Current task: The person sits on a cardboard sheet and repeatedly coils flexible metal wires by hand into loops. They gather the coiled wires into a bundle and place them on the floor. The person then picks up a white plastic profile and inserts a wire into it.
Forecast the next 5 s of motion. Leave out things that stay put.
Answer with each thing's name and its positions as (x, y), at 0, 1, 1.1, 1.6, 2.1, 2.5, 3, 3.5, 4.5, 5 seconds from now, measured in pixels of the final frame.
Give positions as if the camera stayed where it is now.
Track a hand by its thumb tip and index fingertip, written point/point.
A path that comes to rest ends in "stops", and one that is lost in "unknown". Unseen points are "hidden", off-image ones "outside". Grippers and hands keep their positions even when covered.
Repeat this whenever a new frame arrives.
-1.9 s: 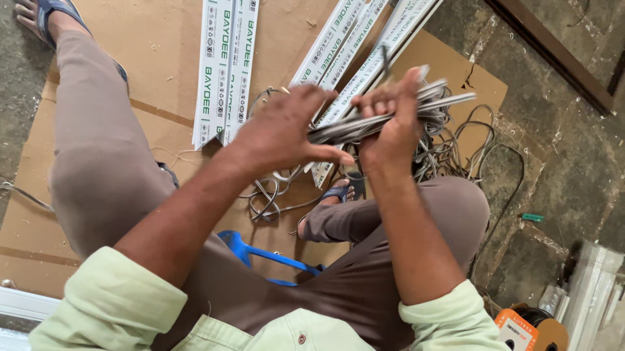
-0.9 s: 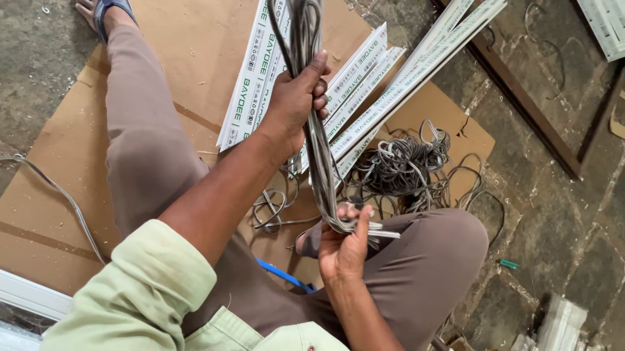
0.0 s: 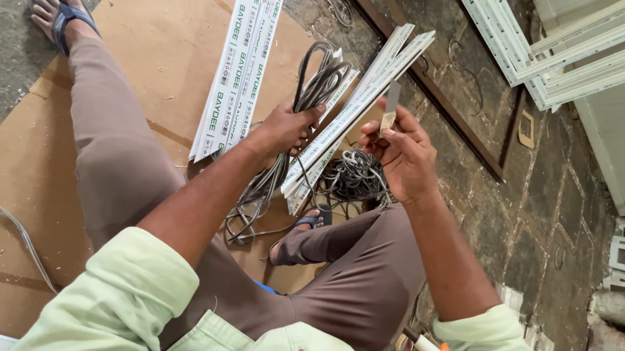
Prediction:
bundle of grey wire strips: (288, 141) (301, 141) (303, 144) (316, 141) (306, 151) (310, 147) (312, 149) (314, 147) (307, 121) (300, 121)
small blade with taped handle: (390, 109) hidden hidden hidden (418, 93) (364, 112) hidden hidden (484, 103) hidden
left hand: (330, 103)/(317, 125) (336, 128)/(321, 148) (339, 131)/(322, 154) (354, 123)/(335, 146) (342, 132)/(318, 151) (341, 146)/(319, 165) (339, 151)/(315, 162) (339, 148)/(317, 162) (336, 125)/(320, 144) (317, 129)/(298, 150)
right hand: (389, 131)/(388, 97) (366, 114)/(364, 103) (362, 112)/(363, 104) (395, 95)/(399, 93) (437, 101)/(446, 96) (398, 107)/(396, 107) (380, 110)/(374, 102) (392, 109)/(389, 104) (493, 113)/(504, 125) (377, 113)/(378, 115)

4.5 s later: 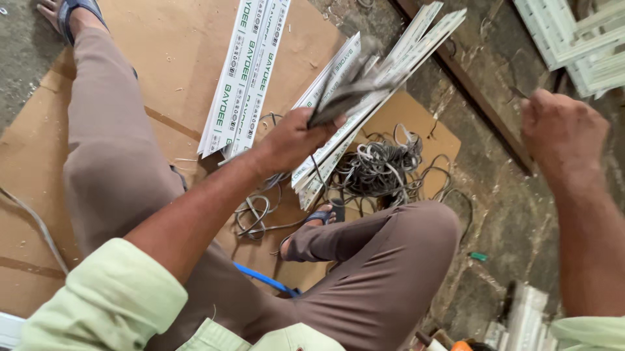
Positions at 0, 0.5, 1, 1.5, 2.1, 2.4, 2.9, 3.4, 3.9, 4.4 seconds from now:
bundle of grey wire strips: (317, 117) (312, 117) (323, 121) (308, 106) (262, 58) (249, 59) (258, 73) (273, 96) (187, 151) (165, 147)
small blade with taped handle: (520, 95) hidden hidden hidden (345, 105) (336, 107) (323, 111) (309, 116) stops
left hand: (349, 122)/(331, 141) (328, 126)/(308, 148) (333, 135)/(310, 150) (327, 115)/(307, 136) (270, 44)/(263, 83) (256, 34)/(255, 72) (273, 61)/(265, 92) (292, 78)/(283, 106) (198, 38)/(193, 69) (150, 99)/(131, 85)
right hand: (529, 106)/(542, 119) (394, 110)/(396, 111) (373, 109)/(376, 109) (421, 62)/(430, 77) (344, 101)/(347, 101) (318, 122)/(315, 123) (318, 117)/(319, 113) (311, 97)/(295, 98) (155, 220)/(148, 216) (170, 244)/(185, 217)

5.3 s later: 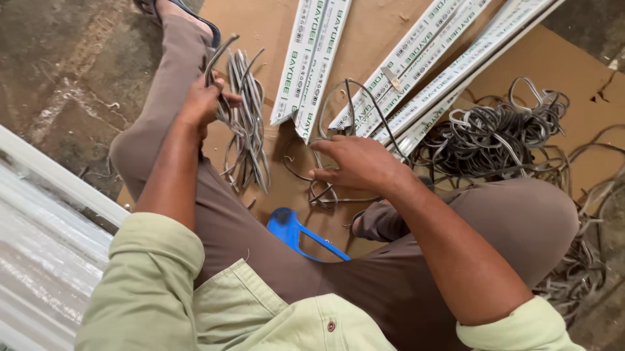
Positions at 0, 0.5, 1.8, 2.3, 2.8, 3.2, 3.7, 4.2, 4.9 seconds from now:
white plastic profile: (324, 54) (324, 54) (324, 54) (322, 58) (358, 37) (321, 7) (305, 6) stops
single grey wire strip: (213, 68) (204, 80) (345, 141) (447, 104) (382, 159) (346, 129) (337, 117) (342, 105) (343, 103)
left hand: (227, 61)/(233, 62) (212, 63)/(206, 76) (307, 81)/(317, 78) (321, 136)/(295, 118) (361, 87)/(364, 98) (337, 61)/(330, 68) (325, 42)/(323, 37) (322, 39)/(323, 33) (325, 37)/(323, 38)
right hand: (313, 178)/(315, 147) (291, 150)/(301, 128) (421, 73)/(399, 75) (487, 44)/(447, 71) (563, 10)/(522, 33) (426, 86)/(431, 87) (335, 129)/(343, 135) (342, 117)/(347, 121) (339, 113)/(346, 116)

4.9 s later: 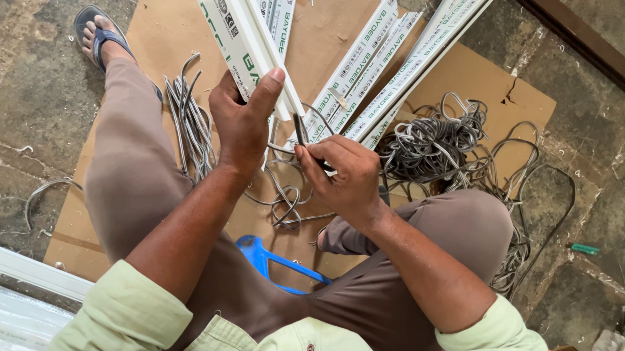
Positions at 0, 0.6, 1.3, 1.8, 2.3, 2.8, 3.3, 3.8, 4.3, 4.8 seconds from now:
white plastic profile: (248, 41) (250, 41) (307, 66) (323, 98) (278, 87) (273, 97) (311, 99) (314, 96) (301, 88) (297, 84)
single grey wire strip: (301, 138) (303, 135) (330, 177) (297, 224) (279, 243) (280, 238) (333, 143) (387, 46) (325, 138) (312, 116)
left hand: (275, 75)/(272, 73) (280, 77)/(274, 76) (326, 142)/(322, 114) (330, 114)/(297, 62) (281, 74)/(280, 58) (268, 61)/(281, 53) (307, 103)/(312, 76) (310, 111)/(311, 66) (298, 107)/(296, 63) (290, 107)/(291, 58)
right hand: (299, 149)/(306, 151) (303, 142)/(310, 147) (384, 63)/(341, 44) (343, 104)/(325, 80) (339, 217)/(306, 198) (308, 235)/(279, 198) unknown

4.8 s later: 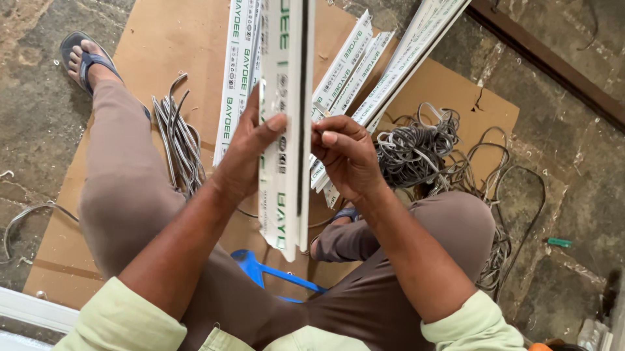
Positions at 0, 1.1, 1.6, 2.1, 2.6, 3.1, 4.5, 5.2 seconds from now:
white plastic profile: (286, 98) (155, 97) (154, 97) (155, 97) (162, 97) (179, 101) (263, 123) (253, 120)
single grey wire strip: (302, 127) (278, 200) (279, 200) (275, 199) (272, 200) (258, 192) (260, 143) (266, 150)
left hand: (282, 118)/(280, 75) (42, 70)/(127, 49) (37, 73)/(123, 50) (50, 74)/(98, 34) (50, 71)/(103, 40) (60, 57)/(130, 43) (232, 118)/(245, 47) (244, 179)/(230, 127)
right hand: (327, 137)/(322, 124) (299, 197)/(295, 189) (296, 205)/(291, 197) (291, 205)/(286, 197) (283, 211)/(276, 227) (279, 221)/(269, 233) (312, 131)/(278, 122) (302, 138)/(266, 159)

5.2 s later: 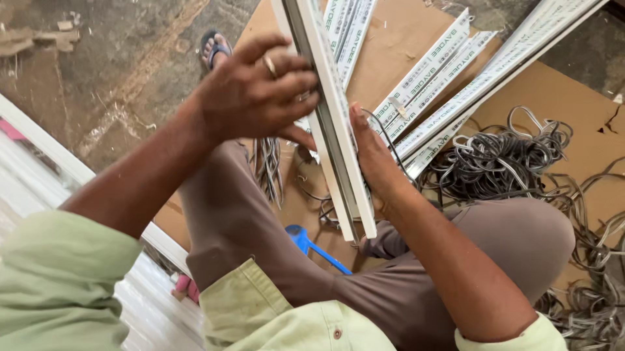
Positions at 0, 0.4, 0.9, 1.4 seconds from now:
white plastic profile: (320, 93) (336, 46) (344, 42) (298, 50)
single grey wire strip: (327, 122) (343, 66) (346, 53) (292, 56)
left hand: (302, 143)/(299, 95) (340, 141)/(334, 50) (335, 147)/(326, 61) (319, 143)/(305, 94)
right hand: (359, 112)/(328, 134) (362, 94)/(338, 111) (371, 97)/(354, 110) (371, 99)/(359, 108)

